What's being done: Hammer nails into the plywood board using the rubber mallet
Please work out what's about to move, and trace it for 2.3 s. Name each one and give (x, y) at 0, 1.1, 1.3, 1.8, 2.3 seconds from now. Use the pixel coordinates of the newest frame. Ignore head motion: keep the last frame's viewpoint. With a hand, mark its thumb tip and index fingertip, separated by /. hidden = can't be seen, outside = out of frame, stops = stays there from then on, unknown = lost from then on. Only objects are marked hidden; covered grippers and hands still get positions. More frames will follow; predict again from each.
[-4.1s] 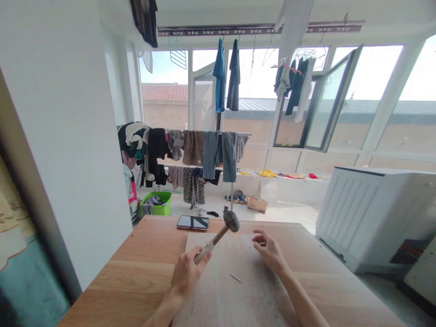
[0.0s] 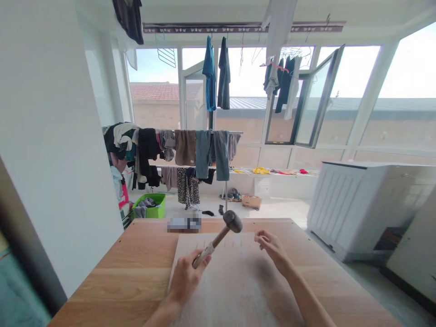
right hand: (254, 238)/(257, 241) (254, 236)/(251, 237) (253, 237)/(251, 235) (252, 242)/(249, 233) (252, 245)/(248, 233)

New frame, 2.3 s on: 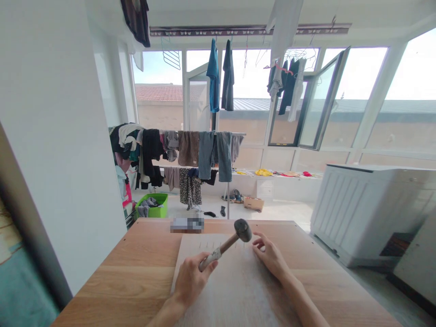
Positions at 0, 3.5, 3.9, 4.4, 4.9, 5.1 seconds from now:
rubber mallet: (228, 244) (203, 301) stops
plywood board: (226, 280) hidden (272, 278) (244, 279) (213, 281) (213, 281)
steel nail: (253, 245) (240, 245) stops

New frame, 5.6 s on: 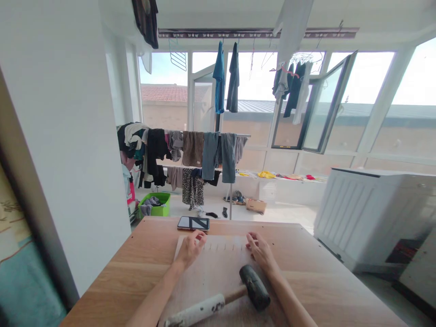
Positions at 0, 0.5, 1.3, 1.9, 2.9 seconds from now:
steel nail: (241, 246) (241, 246) (224, 247) hidden hidden
left hand: (206, 235)/(206, 238) (206, 243)/(208, 241) (213, 245)/(217, 244) (220, 246)/(223, 245) (217, 259)/(219, 259)
right hand: (249, 234)/(247, 237) (243, 241)/(243, 237) (235, 248)/(232, 247) (227, 248)/(224, 252) (224, 260)/(218, 264)

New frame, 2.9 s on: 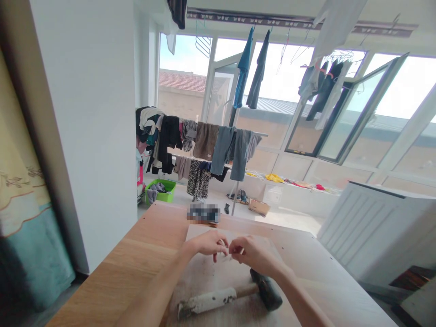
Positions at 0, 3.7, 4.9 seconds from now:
rubber mallet: (236, 292) (200, 236) (193, 232)
steel nail: hidden (218, 258) (210, 243)
left hand: (227, 253)/(229, 253) (189, 246)/(188, 254) (184, 245)/(178, 253)
right hand: (236, 255)/(229, 259) (287, 321)/(282, 301) (214, 246)/(209, 245)

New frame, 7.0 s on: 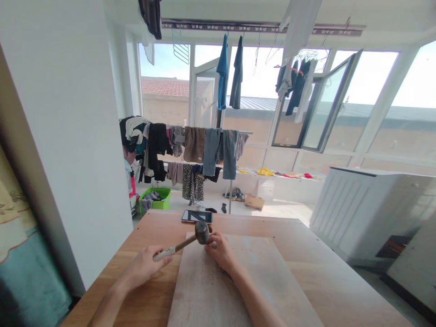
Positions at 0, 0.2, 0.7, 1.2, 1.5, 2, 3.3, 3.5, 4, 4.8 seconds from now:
rubber mallet: (184, 244) (181, 240) (182, 241) (183, 241) (184, 243) (188, 243) (187, 239) (186, 240) (189, 242) (198, 243)
steel nail: hidden hidden (207, 271) (211, 242) (212, 243) stops
steel nail: hidden hidden hidden hidden hidden hidden (222, 258) (224, 246) (220, 243) (218, 247)
left hand: (171, 256)/(165, 263) (171, 252)/(164, 260) (172, 252)/(163, 261) (170, 254)/(164, 262) (173, 255)/(165, 263) (177, 255)/(169, 262) (179, 254)/(173, 265) (177, 255)/(171, 267) (179, 257)/(174, 268) (188, 257)/(183, 265)
right hand: (208, 247)/(205, 247) (211, 246)/(209, 243) (217, 276)/(208, 276) (213, 245)/(210, 244) (214, 246)/(210, 241) (214, 247)/(211, 234) (228, 263)/(223, 257) (231, 254)/(226, 250) (229, 249)/(222, 247) (221, 247)/(218, 234)

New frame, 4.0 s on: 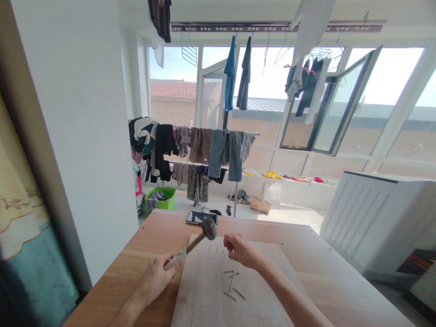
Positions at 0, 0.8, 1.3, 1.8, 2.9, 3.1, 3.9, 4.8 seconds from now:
rubber mallet: (193, 244) (202, 245) (207, 249) (202, 242) (197, 242) (197, 242) (207, 243) (216, 249)
steel nail: hidden hidden hidden (230, 271) (235, 246) (233, 248) (231, 250) (230, 253)
left hand: (183, 259)/(177, 270) (192, 260)/(187, 268) (192, 262)/(188, 269) (193, 258)/(188, 267) (190, 256)/(185, 266) (190, 256)/(184, 267) (198, 256)/(192, 267) (204, 259)/(198, 265)
right hand: (234, 253)/(227, 251) (226, 251)/(223, 238) (226, 252)/(223, 234) (232, 262)/(229, 254) (241, 255)/(233, 247) (237, 254)/(230, 245) (233, 252)/(230, 234) (232, 252)/(231, 232)

